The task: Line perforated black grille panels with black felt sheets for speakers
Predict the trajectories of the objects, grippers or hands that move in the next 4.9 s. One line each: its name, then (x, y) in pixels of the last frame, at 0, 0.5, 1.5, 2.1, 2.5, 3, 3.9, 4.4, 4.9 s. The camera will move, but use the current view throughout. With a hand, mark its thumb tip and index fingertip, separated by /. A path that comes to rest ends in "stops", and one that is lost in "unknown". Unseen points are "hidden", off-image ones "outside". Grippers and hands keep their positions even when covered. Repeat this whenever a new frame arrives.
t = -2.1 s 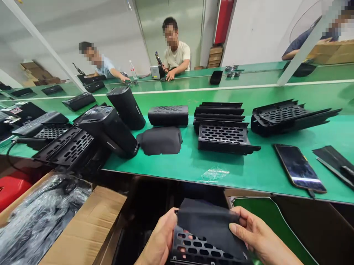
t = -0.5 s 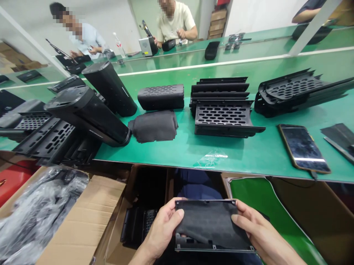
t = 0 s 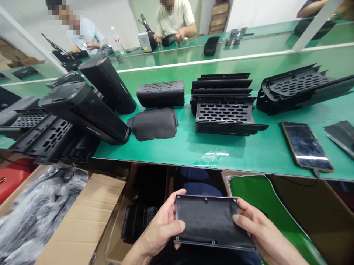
perforated black grille panel: (210, 222) (208, 220) (205, 217) (203, 215) stops
black felt sheet: (209, 221) (207, 219) (205, 215) (203, 214) (202, 215) (200, 213) (202, 211) (202, 213) (201, 214)
left hand: (187, 224)/(186, 192) (186, 219)/(184, 191) (182, 205)/(183, 196) (181, 216)/(179, 218) (174, 206)/(165, 217) (180, 212)/(177, 199) (180, 211)/(180, 197) (178, 198)/(180, 197) (174, 198)/(177, 192)
right hand: (230, 210)/(225, 199) (225, 206)/(220, 198) (223, 206)/(220, 195) (224, 201)/(218, 191) (222, 203)/(217, 192) (221, 201)/(216, 190) (221, 199)/(216, 192) (223, 200)/(221, 195) (225, 201)/(219, 192)

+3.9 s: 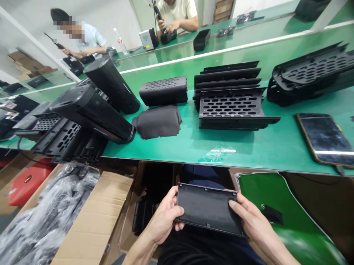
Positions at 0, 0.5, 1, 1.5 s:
left hand: (186, 208)/(186, 194) (183, 196)/(186, 195) (179, 195)/(183, 189) (176, 206)/(179, 188)
right hand: (228, 197)/(222, 190) (230, 198)/(228, 193) (232, 199)/(226, 190) (236, 202)/(227, 191)

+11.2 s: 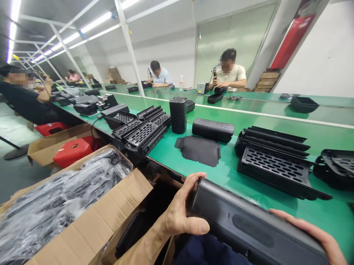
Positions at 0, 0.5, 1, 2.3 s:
black speaker body: (254, 232) (226, 228) (220, 252) outside
left hand: (209, 233)/(204, 175) (195, 254)/(191, 176) outside/(219, 222) outside/(203, 244)

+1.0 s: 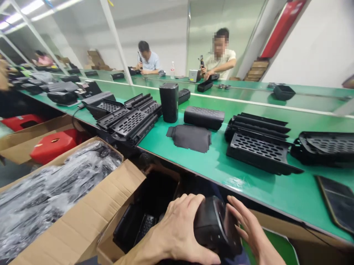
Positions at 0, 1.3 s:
black speaker body: (209, 227) (229, 258)
left hand: outside/(209, 201) (199, 257)/(194, 222)
right hand: (230, 257)/(231, 202) (272, 263)/(256, 233)

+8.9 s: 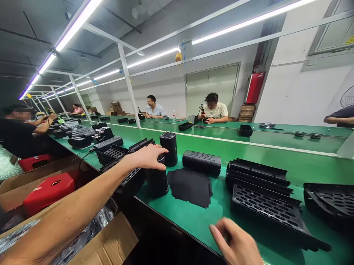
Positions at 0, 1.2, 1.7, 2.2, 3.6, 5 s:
black felt sheet: (190, 187) (216, 229) outside (262, 231) outside outside
perforated black grille panel: (268, 212) (268, 212) (268, 212) (268, 212) outside outside
left hand: (164, 166)/(169, 151) (192, 213)/(195, 204) outside/(230, 246) (221, 220)/(240, 223) (221, 225)/(221, 236) outside
right hand: (207, 216)/(214, 230) (238, 243)/(246, 259) outside unknown

